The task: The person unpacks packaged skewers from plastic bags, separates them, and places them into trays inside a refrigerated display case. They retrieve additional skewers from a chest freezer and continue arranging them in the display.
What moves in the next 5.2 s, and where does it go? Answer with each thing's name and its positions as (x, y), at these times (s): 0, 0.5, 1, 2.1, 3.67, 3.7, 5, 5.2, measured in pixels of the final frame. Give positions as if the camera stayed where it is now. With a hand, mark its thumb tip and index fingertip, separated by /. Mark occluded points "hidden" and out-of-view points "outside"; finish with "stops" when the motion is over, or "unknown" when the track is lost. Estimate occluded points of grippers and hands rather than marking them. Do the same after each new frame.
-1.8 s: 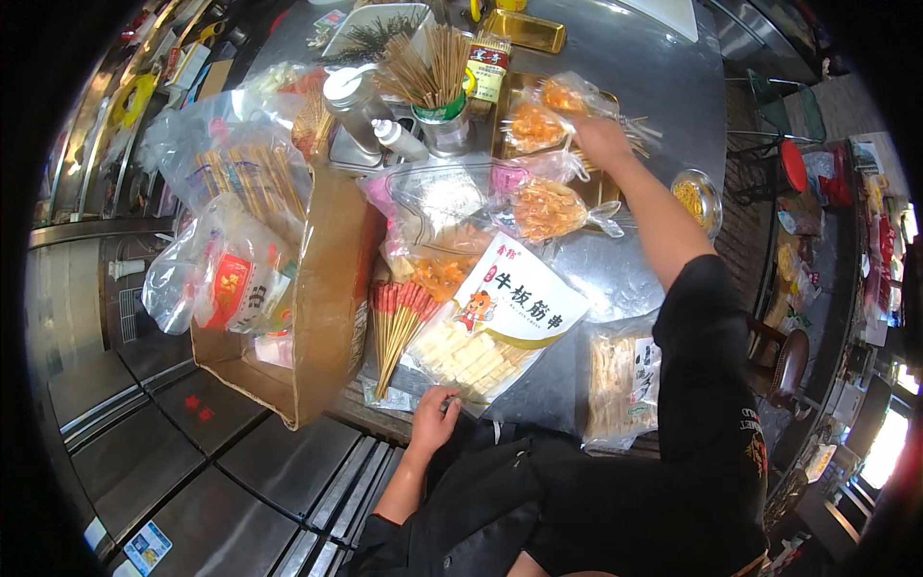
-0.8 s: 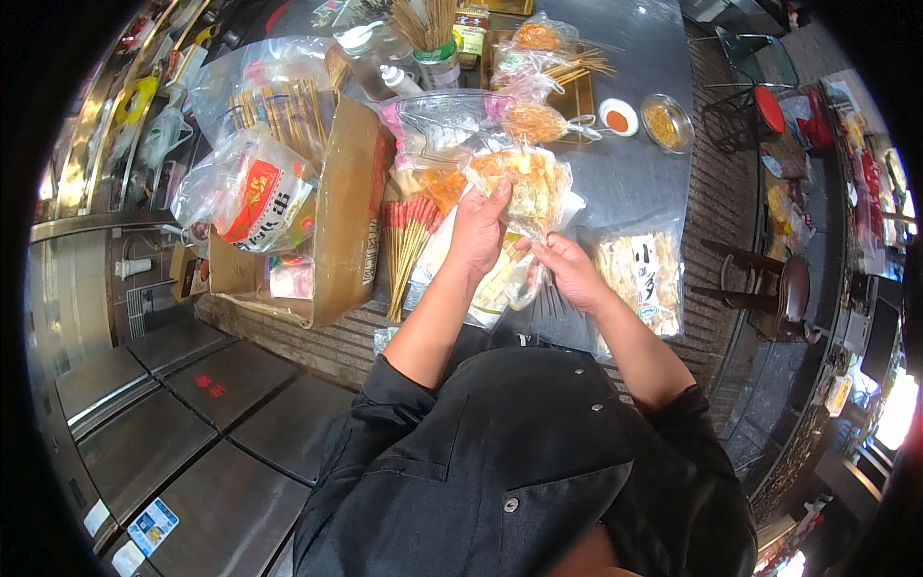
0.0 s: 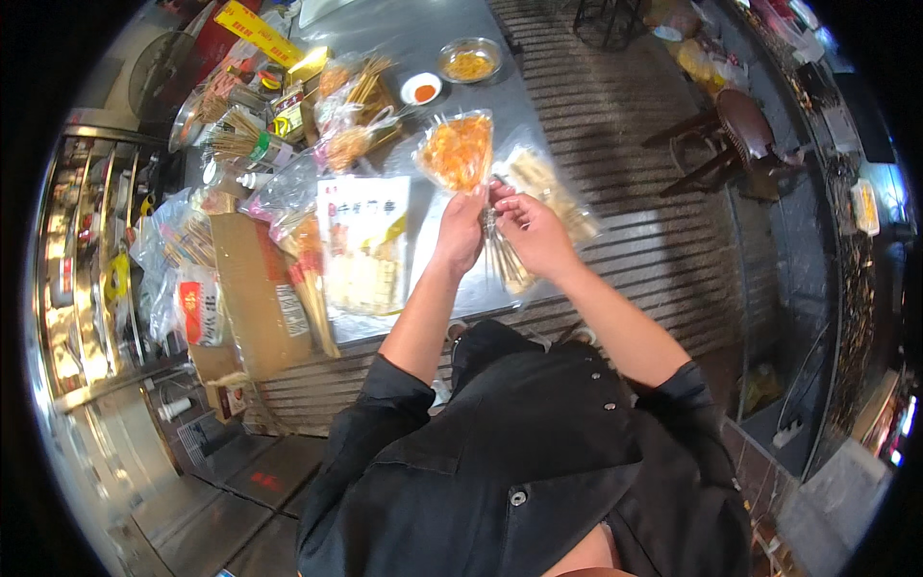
bunch of orange marinated skewers: (460, 156) (509, 180) (507, 99) (517, 139) (446, 97) (441, 93) (451, 51) (460, 52)
sauce-stained clear plastic bag: (459, 156) (509, 178) (509, 100) (519, 138) (449, 95) (445, 92) (465, 48) (474, 49)
clear packet of pale skewers: (551, 199) (551, 205) (517, 204) stops
small white bowl of red seasoning: (421, 91) (421, 91) (421, 91) (419, 89) (391, 19) stops
large gold tray: (353, 113) (353, 113) (353, 113) (353, 113) (401, 99) (403, 95) (411, 68) (411, 68)
left hand: (478, 188)/(497, 187) (545, 203)/(537, 200) (548, 113)/(526, 114) (550, 114)/(541, 125) (498, 78)/(479, 92) (492, 81)/(476, 91) (473, 59)/(466, 61) (475, 62)/(476, 63)
right hand: (496, 221)/(495, 212) (622, 214)/(615, 205) (568, 85)/(565, 84) (431, 101)/(436, 104) (465, 80)/(437, 89) (471, 77)/(444, 85) (444, 40)/(437, 46) (451, 44)/(448, 45)

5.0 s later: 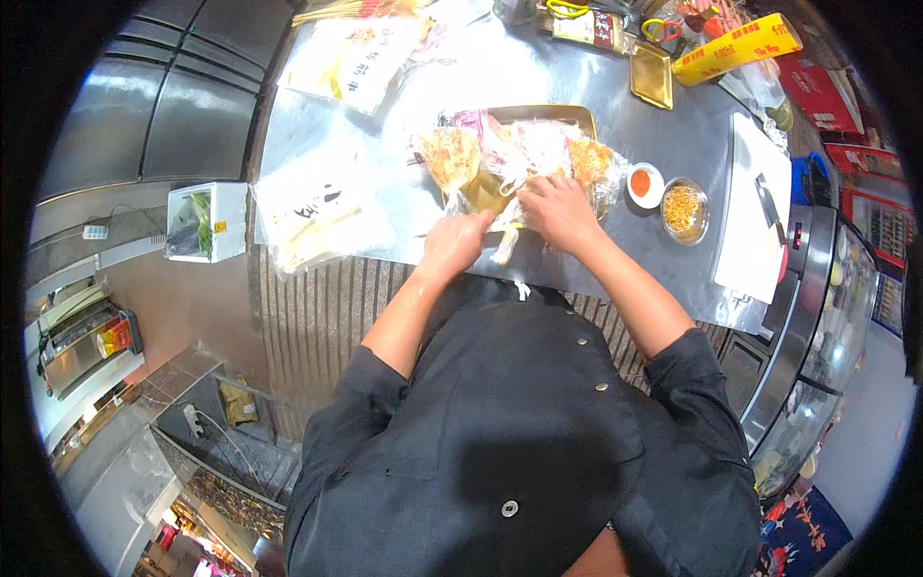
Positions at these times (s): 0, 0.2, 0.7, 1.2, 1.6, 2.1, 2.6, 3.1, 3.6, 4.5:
bunch of orange marinated skewers: (513, 213) (511, 224) (505, 228) (507, 232) (516, 214) (525, 199) (515, 185) (515, 172) (521, 183) (514, 195)
sauce-stained clear plastic bag: (508, 231) (504, 241) (500, 244) (508, 240) (519, 218) (530, 206) (523, 191) (529, 171) (524, 183) (519, 201)
left hand: (482, 231)/(487, 223) (478, 232)/(478, 232) (488, 238)/(491, 227) (489, 230)/(489, 225) (475, 217)/(470, 215) (474, 216)/(471, 214) (470, 208)/(456, 215) (478, 207)/(479, 202) (478, 205)/(473, 220) (472, 212)/(469, 210)
right hand: (531, 213)/(526, 200) (527, 220)/(529, 216) (516, 227)/(519, 222) (525, 244)/(531, 239) (569, 224)/(576, 216) (585, 208)/(599, 203) (578, 201)/(584, 194) (502, 205)/(508, 185) (493, 225)/(506, 226) (567, 161)/(542, 167)

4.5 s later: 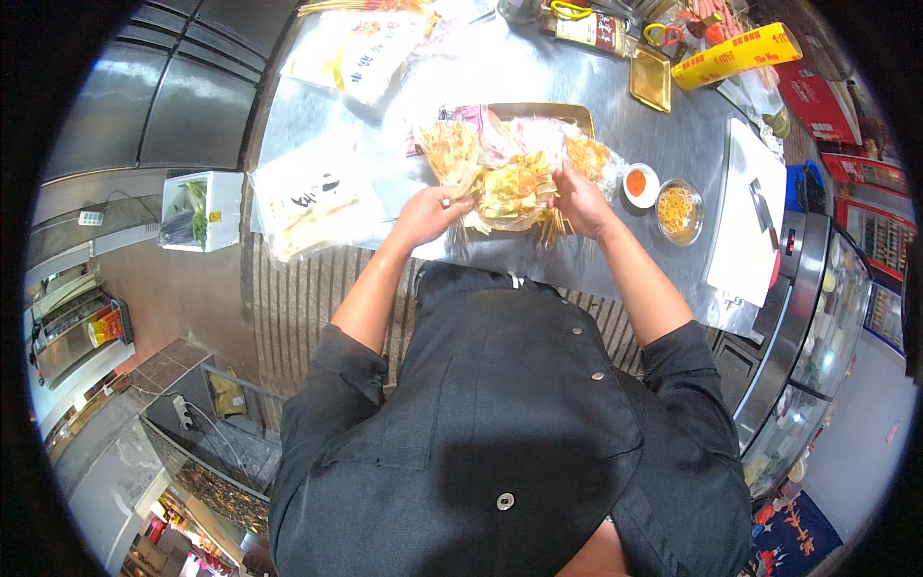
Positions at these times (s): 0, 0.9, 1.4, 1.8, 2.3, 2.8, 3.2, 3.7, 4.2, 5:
bunch of orange marinated skewers: (512, 189) (487, 170) (457, 152) (467, 138) (488, 145) (491, 145) (495, 147) (485, 133) (451, 142) (315, 118)
sauce-stained clear plastic bag: (516, 195) (507, 180) (469, 157) (478, 149) (497, 166) (505, 182) (517, 183) (525, 173) (467, 192) (495, 259)
left hand: (470, 204)/(467, 202) (457, 200)/(454, 205) (427, 179)/(427, 189) (443, 172)/(443, 184) (463, 178)/(463, 186) (457, 178)/(456, 194) (456, 179)/(456, 193) (454, 166)/(453, 186) (433, 150)/(446, 166) (342, 127)/(353, 129)
right hand: (565, 157)/(540, 163) (574, 135)/(563, 139) (617, 135)/(609, 138) (532, 165)/(535, 153) (530, 156)/(525, 159) (544, 163)/(523, 158) (555, 163)/(537, 165) (577, 152)/(558, 157) (483, 229)/(485, 213) (532, 243)/(522, 228)

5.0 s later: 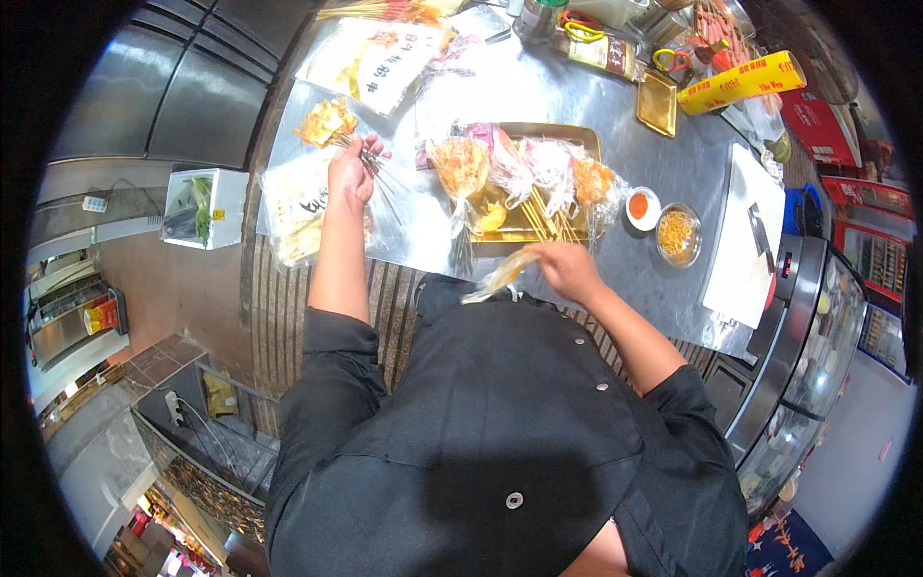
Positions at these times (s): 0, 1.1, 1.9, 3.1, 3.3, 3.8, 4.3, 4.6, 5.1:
bunch of orange marinated skewers: (330, 125) (511, 152) (495, 165) (492, 194) (490, 194) (396, 164) (395, 185) stops
sauce-stained clear plastic bag: (500, 276) hidden (538, 168) hidden hidden (506, 188) (545, 164) stops
bunch of raw red meat skewers: (551, 169) (551, 169) (551, 169) (551, 169) (551, 169) (551, 169) (545, 152) (578, 124) (605, 143)
thin clear plastic bag: (551, 169) (551, 169) (551, 169) (551, 169) (551, 169) (551, 169) (545, 152) (579, 121) (605, 143)
left hand: (356, 136)/(367, 139) (493, 213)/(488, 203) (475, 217)/(478, 222) (469, 223)/(459, 223) (468, 224)/(461, 224) (404, 198)/(403, 205) (409, 210)/(392, 206) (505, 190)/(496, 181) (523, 180)/(534, 190)
right hand: (537, 262)/(528, 247) (511, 185)/(520, 180) (578, 160)/(579, 159) (518, 187)/(520, 181) (517, 188)/(521, 181) (533, 197)/(537, 192) (554, 202)/(562, 190) (544, 201)/(551, 187) (540, 195)/(534, 173)

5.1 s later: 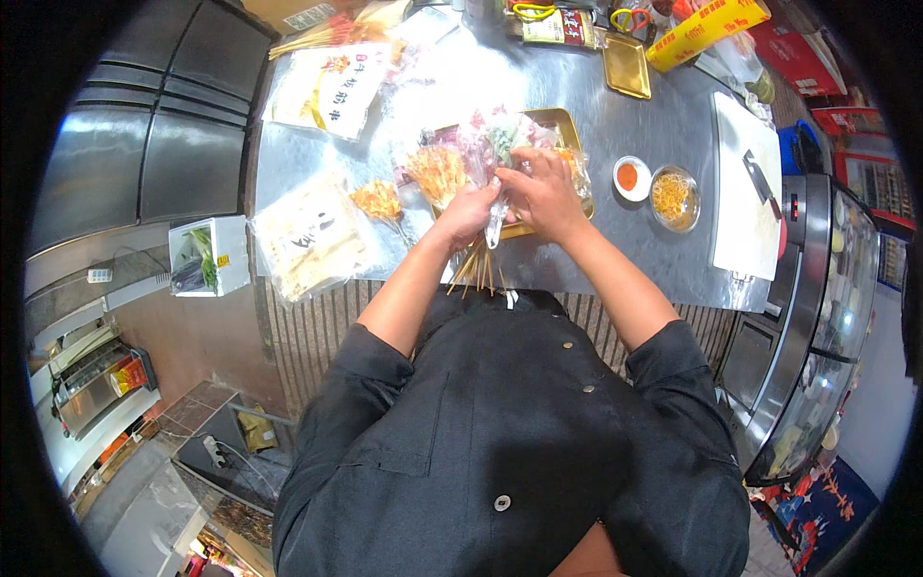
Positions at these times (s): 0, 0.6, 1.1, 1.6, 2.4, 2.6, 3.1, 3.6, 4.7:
bunch of raw red meat skewers: (495, 151) (453, 176) (428, 192) (429, 209) (435, 220) (377, 207) (386, 208) (370, 201) (444, 203)
thin clear plastic bag: (495, 151) (457, 176) (440, 199) (434, 222) (455, 224) (416, 214) (392, 217) (414, 215) (436, 221)
left hand: (497, 177)/(511, 184) (480, 190)/(487, 201) (473, 192)/(481, 206) (479, 209)/(477, 206) (471, 218)/(474, 211) (396, 213)/(406, 215) (458, 209)/(469, 207) (454, 211)/(455, 177) (466, 169)/(451, 180)
right hand: (515, 190)/(503, 169) (497, 212)/(506, 209) (513, 242)/(517, 225) (502, 242)/(514, 235) (574, 193)/(565, 170) (653, 173)/(646, 144) (492, 187)/(489, 185) (487, 227)/(515, 206) (498, 228)/(502, 199)

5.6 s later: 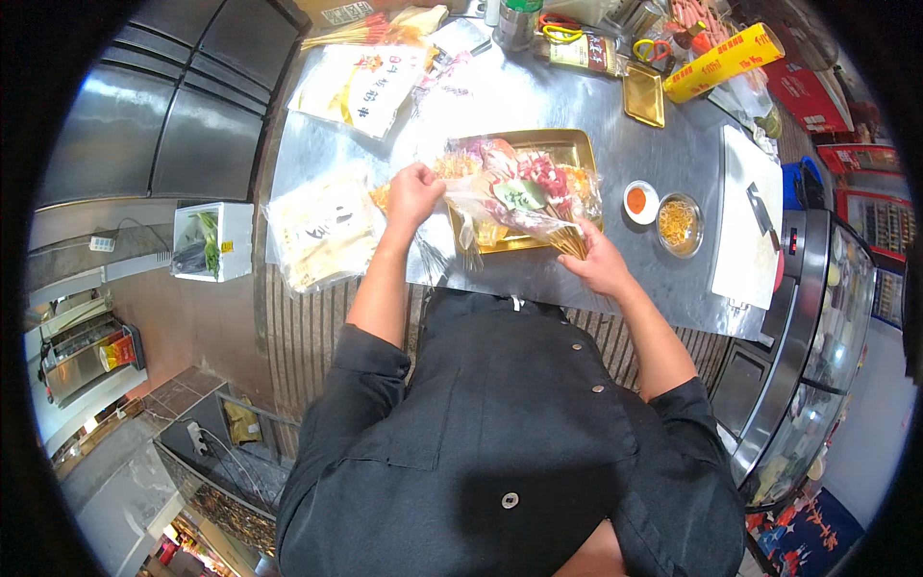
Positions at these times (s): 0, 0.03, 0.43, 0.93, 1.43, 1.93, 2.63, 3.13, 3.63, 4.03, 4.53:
bunch of raw red meat skewers: (531, 192) (531, 192) (530, 182) (520, 187) (511, 198) (551, 179) (535, 162) (550, 161) (555, 142) (455, 127) (449, 150)
thin clear plastic bag: (505, 198) (505, 198) (516, 194) (507, 197) (499, 200) (530, 212) (527, 216) (533, 213) (554, 199) (522, 193) (507, 181)
left hand: (439, 183)/(427, 187) (436, 183)/(424, 187) (454, 197)/(471, 188) (458, 172)/(464, 156) (459, 165)/(464, 170) (465, 192)/(457, 194) (521, 170)/(524, 147) (507, 180)/(507, 169) (542, 180)/(543, 170) (464, 134)/(494, 128) (484, 173)/(482, 169)
right hand: (559, 258)/(559, 218) (561, 259)/(560, 219) (558, 253)/(562, 211) (553, 261)/(552, 219) (553, 277)/(545, 230) (571, 249)/(568, 213) (536, 236)/(542, 199) (546, 225)/(552, 205) (566, 191)/(561, 186) (516, 222)/(527, 230) (500, 212)/(500, 208)

